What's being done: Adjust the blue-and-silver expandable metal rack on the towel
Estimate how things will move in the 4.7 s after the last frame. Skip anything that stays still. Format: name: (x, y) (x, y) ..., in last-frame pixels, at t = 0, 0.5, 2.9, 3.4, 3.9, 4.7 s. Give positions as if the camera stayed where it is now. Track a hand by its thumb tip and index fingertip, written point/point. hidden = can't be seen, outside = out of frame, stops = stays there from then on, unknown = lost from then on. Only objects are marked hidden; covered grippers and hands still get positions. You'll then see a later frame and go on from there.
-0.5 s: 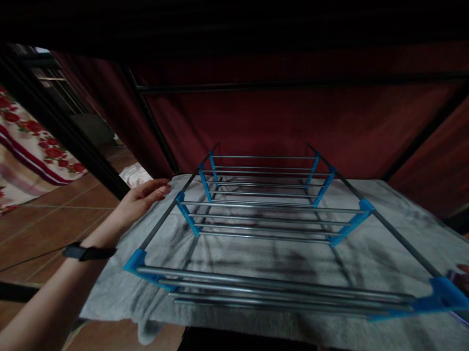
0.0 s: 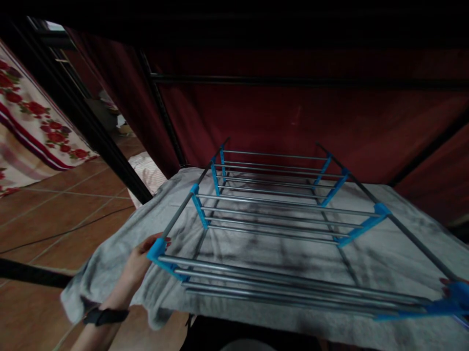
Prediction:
blue-and-silver metal rack: (277, 222) (277, 224) (277, 224) (271, 227) (286, 222) (290, 216)
left hand: (168, 241)/(168, 236) (171, 280)/(170, 276) (179, 268)/(180, 261) unknown

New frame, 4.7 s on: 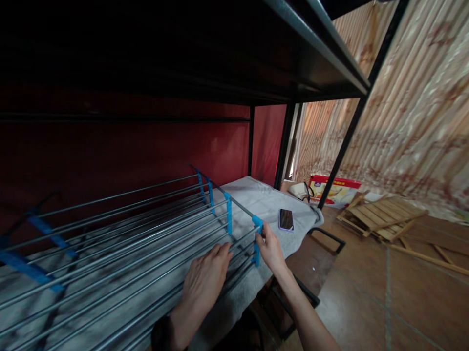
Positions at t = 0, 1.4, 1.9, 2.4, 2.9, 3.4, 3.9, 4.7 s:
blue-and-silver metal rack: (150, 252) (150, 255) (151, 257) (149, 258) (148, 263) (147, 275) (149, 270) (146, 279)
left hand: (227, 256)/(231, 247) (226, 256)/(230, 248) (208, 271)/(210, 261) (207, 271)/(209, 275) (208, 272)/(209, 272) (187, 346)/(216, 322) outside outside
right hand: (258, 236)/(256, 224) (258, 233)/(256, 232) (257, 234)/(256, 234) (257, 234)/(255, 232) (257, 234)/(259, 238) (267, 253)/(267, 244) outside outside

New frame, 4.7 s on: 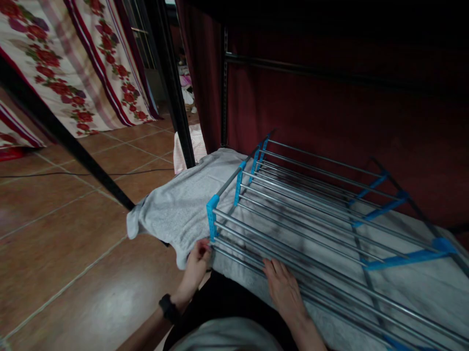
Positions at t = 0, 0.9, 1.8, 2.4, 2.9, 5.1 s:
blue-and-silver metal rack: (300, 222) (300, 223) (300, 222) (299, 221) (300, 222) (300, 213)
left hand: (213, 250)/(212, 244) (219, 236)/(221, 231) (221, 232)/(221, 236) (220, 234)/(220, 238) (222, 233)/(221, 238) (224, 234)/(219, 232)
right hand: (271, 274)/(263, 263) (274, 272)/(265, 261) (268, 267)/(266, 265) (268, 266)/(265, 262) (268, 266)/(264, 262) (267, 287)/(266, 271)

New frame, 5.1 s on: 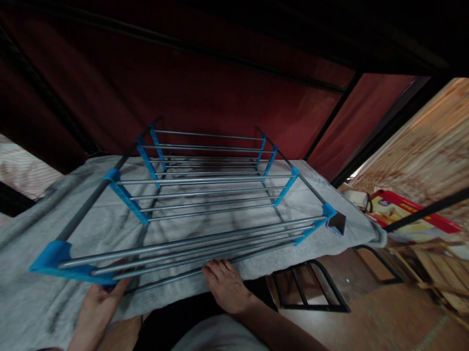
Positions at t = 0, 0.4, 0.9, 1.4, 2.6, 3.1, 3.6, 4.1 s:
left hand: (130, 275)/(124, 277) (126, 293)/(127, 281) (129, 291)/(130, 283) (129, 289)/(130, 281) (125, 297)/(124, 290) (143, 301)/(162, 280) (152, 291)/(164, 280) (146, 297)/(161, 282)
right hand: (208, 284)/(203, 270) (216, 270)/(198, 263) (207, 272)/(199, 267) (205, 273)/(200, 268) (216, 269)/(218, 268) (216, 271)/(218, 264) (226, 268)/(227, 262) (225, 267)/(227, 262)

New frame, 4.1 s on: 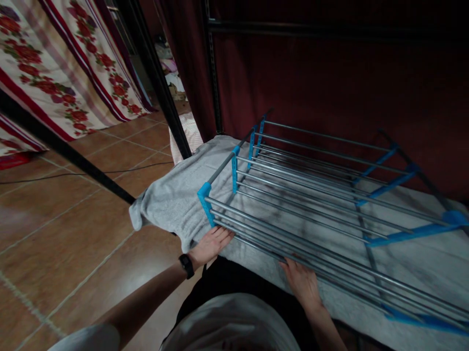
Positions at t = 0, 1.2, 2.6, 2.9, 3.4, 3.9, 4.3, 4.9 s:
left hand: (224, 242)/(234, 238) (217, 228)/(216, 229) (217, 229)/(218, 225) (217, 229)/(217, 226) stops

